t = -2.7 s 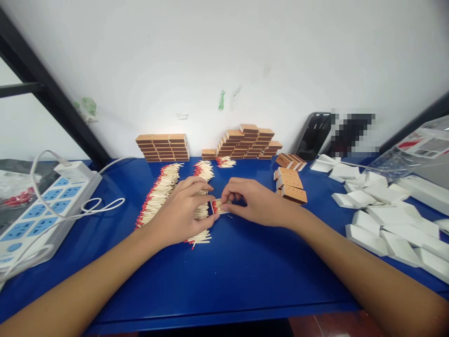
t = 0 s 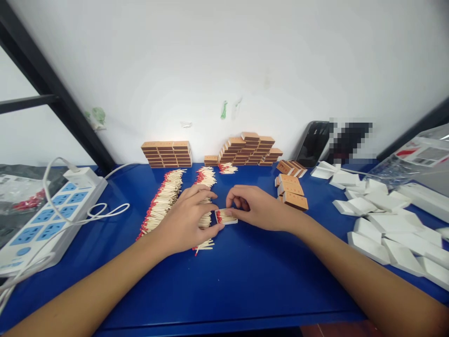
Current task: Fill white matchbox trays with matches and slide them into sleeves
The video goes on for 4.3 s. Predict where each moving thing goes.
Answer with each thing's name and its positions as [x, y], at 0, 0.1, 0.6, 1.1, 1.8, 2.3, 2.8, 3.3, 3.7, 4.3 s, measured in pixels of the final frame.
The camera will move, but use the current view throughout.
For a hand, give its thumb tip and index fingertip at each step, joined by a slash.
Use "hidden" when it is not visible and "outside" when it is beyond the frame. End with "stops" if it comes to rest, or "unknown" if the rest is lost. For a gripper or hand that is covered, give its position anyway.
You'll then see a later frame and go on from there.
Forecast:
white tray filled with matches: [227, 216] [227, 217] [228, 216] [227, 214] [220, 192] [219, 196] hidden hidden hidden hidden
orange matchbox sleeve: hidden hidden hidden hidden [238, 182] [232, 189] [220, 207] [236, 198] [261, 180] hidden
left hand: [222, 224]/[222, 213] [223, 224]/[221, 213] [223, 224]/[220, 214] [223, 223]/[220, 212] [216, 202]/[212, 192] [218, 206]/[214, 193] [229, 225]/[219, 201] [223, 213]/[223, 201] [223, 214]/[223, 204] [224, 217]/[224, 214]
right hand: [227, 212]/[230, 210] [226, 212]/[230, 210] [274, 152]/[276, 157] [276, 150]/[284, 159] [239, 175]/[250, 187] [235, 183]/[244, 189] [223, 206]/[210, 197] [243, 204]/[243, 193] [265, 178]/[267, 171] [210, 158]/[210, 158]

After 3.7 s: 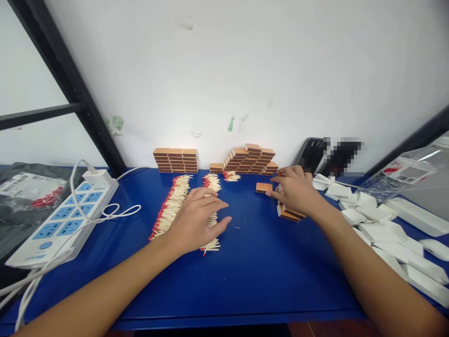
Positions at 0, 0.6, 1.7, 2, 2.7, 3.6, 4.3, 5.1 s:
small bunch of orange matchbox sleeves: [217, 168] [215, 165] [317, 181] [310, 190] hidden hidden hidden [311, 192]
stack of orange matchbox sleeves: [237, 157] [237, 157] [237, 157] [237, 157] [236, 157] [242, 141] [269, 173] [272, 173]
left hand: [230, 217]/[231, 208] [232, 220]/[232, 218] [231, 221]/[231, 217] [232, 221]/[231, 218] [232, 222]/[230, 220] stops
right hand: [267, 186]/[269, 180] [217, 165]/[216, 164] [314, 183]/[320, 181] [307, 186]/[317, 187] [239, 161]/[239, 147] [243, 149]/[244, 140] [269, 181]/[267, 171] [348, 218]/[341, 203]

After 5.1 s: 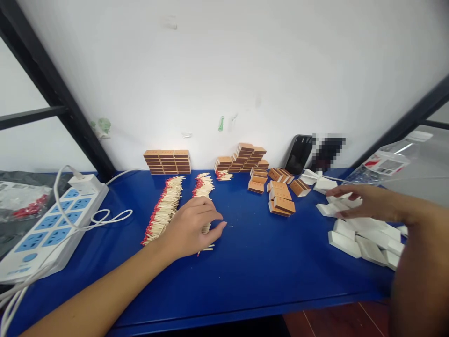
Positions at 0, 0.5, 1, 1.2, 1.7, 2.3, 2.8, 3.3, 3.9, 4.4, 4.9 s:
white matchbox tray: [344, 201] [337, 199] [320, 193] [322, 197] [316, 201] [230, 225] [234, 224] [239, 222] [228, 225] [225, 221] [226, 222]
white matchbox tray: [327, 210] [327, 210] [314, 202] [313, 206] [294, 213] stops
small bunch of red-tipped matches: hidden hidden hidden hidden hidden hidden [224, 176] [225, 178] [239, 197] [238, 206] [240, 206]
left hand: [224, 223]/[223, 222] [223, 222]/[222, 221] [224, 222]/[223, 221] [224, 222]/[222, 221] [225, 223]/[224, 224] [230, 232]/[224, 225] [228, 237]/[222, 233] [234, 245]/[238, 227] [228, 234]/[226, 224] [225, 230]/[226, 208] [224, 231]/[220, 219]
right hand: [334, 211]/[327, 196] [327, 203]/[327, 196] [311, 200]/[319, 196] [311, 205]/[320, 209] [314, 204]/[322, 211] [237, 230]/[223, 232] [237, 186]/[233, 186] [229, 180]/[229, 179] [241, 196]/[242, 197] [243, 207]/[243, 207] [247, 207]/[247, 205]

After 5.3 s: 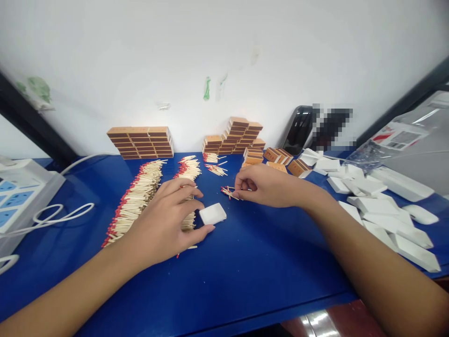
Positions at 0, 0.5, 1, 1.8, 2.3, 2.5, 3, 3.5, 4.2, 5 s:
white matchbox tray: [213, 214] [212, 213] [212, 215] [213, 216] [214, 218] [216, 220] [216, 223] [216, 223] [215, 223] [218, 230]
small bunch of red-tipped matches: [230, 193] [227, 196] [226, 200] [216, 210] [214, 223] [216, 224] hidden hidden hidden hidden
few red-tipped matches: hidden hidden hidden hidden hidden [230, 197] [227, 197] [226, 202] [214, 220] hidden
left hand: [211, 225]/[205, 212] [210, 224]/[207, 211] [209, 224]/[206, 213] [210, 227]/[208, 214] [209, 228]/[207, 216] [211, 231]/[210, 216] [212, 233]/[209, 219] [211, 234]/[210, 219] [211, 231]/[210, 220] [214, 239]/[212, 228]
right hand: [235, 196]/[241, 195] [235, 199]/[240, 201] [231, 200]/[237, 201] [222, 211]/[230, 212] [225, 216]/[225, 216] [236, 190]/[237, 192] [235, 201]/[241, 202] [234, 196]/[240, 200] [225, 220]/[230, 226] [236, 210]/[235, 207]

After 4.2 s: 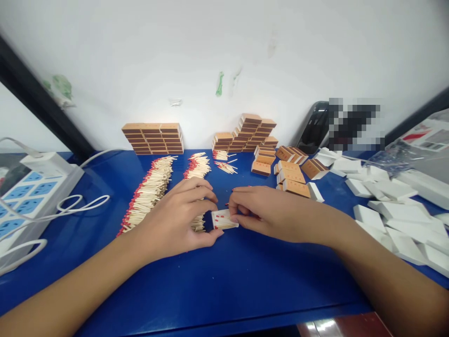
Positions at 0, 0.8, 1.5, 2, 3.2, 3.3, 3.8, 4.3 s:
few red-tipped matches: hidden [234, 205] [238, 204] [240, 204] [234, 208] [234, 208] [237, 209] [224, 215]
left hand: [221, 227]/[220, 216] [224, 234]/[221, 224] [224, 234]/[222, 225] [224, 234]/[220, 223] [223, 233]/[221, 222] [222, 232]/[221, 221] [221, 232]/[220, 219] [222, 226]/[222, 215]
right hand: [234, 217]/[239, 222] [246, 207]/[245, 205] [241, 196]/[244, 199] [255, 202]/[259, 206] [238, 207]/[245, 211] [237, 207]/[246, 213] [245, 213]/[252, 217] [234, 220]/[239, 222]

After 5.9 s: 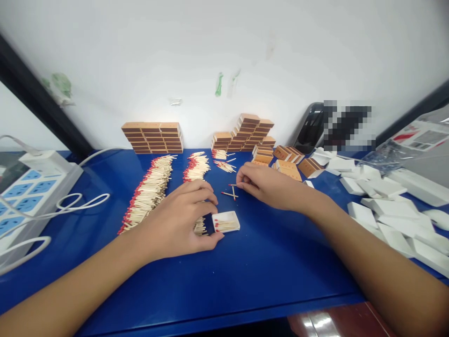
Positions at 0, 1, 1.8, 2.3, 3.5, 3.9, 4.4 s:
white matchbox tray: [226, 222] [226, 221] [225, 220] [223, 214] stops
few red-tipped matches: [231, 193] [229, 193] [229, 191] [229, 193] [245, 187] [231, 178] [225, 168]
left hand: [223, 232]/[218, 219] [222, 231]/[216, 219] [222, 232]/[218, 218] [220, 225]/[216, 213] [220, 221]/[219, 211] stops
right hand: [240, 182]/[243, 188] [243, 188]/[242, 194] [236, 191]/[238, 192] [237, 190]/[242, 195] [246, 186]/[253, 189] [233, 176]/[238, 182] [231, 173]/[233, 177]

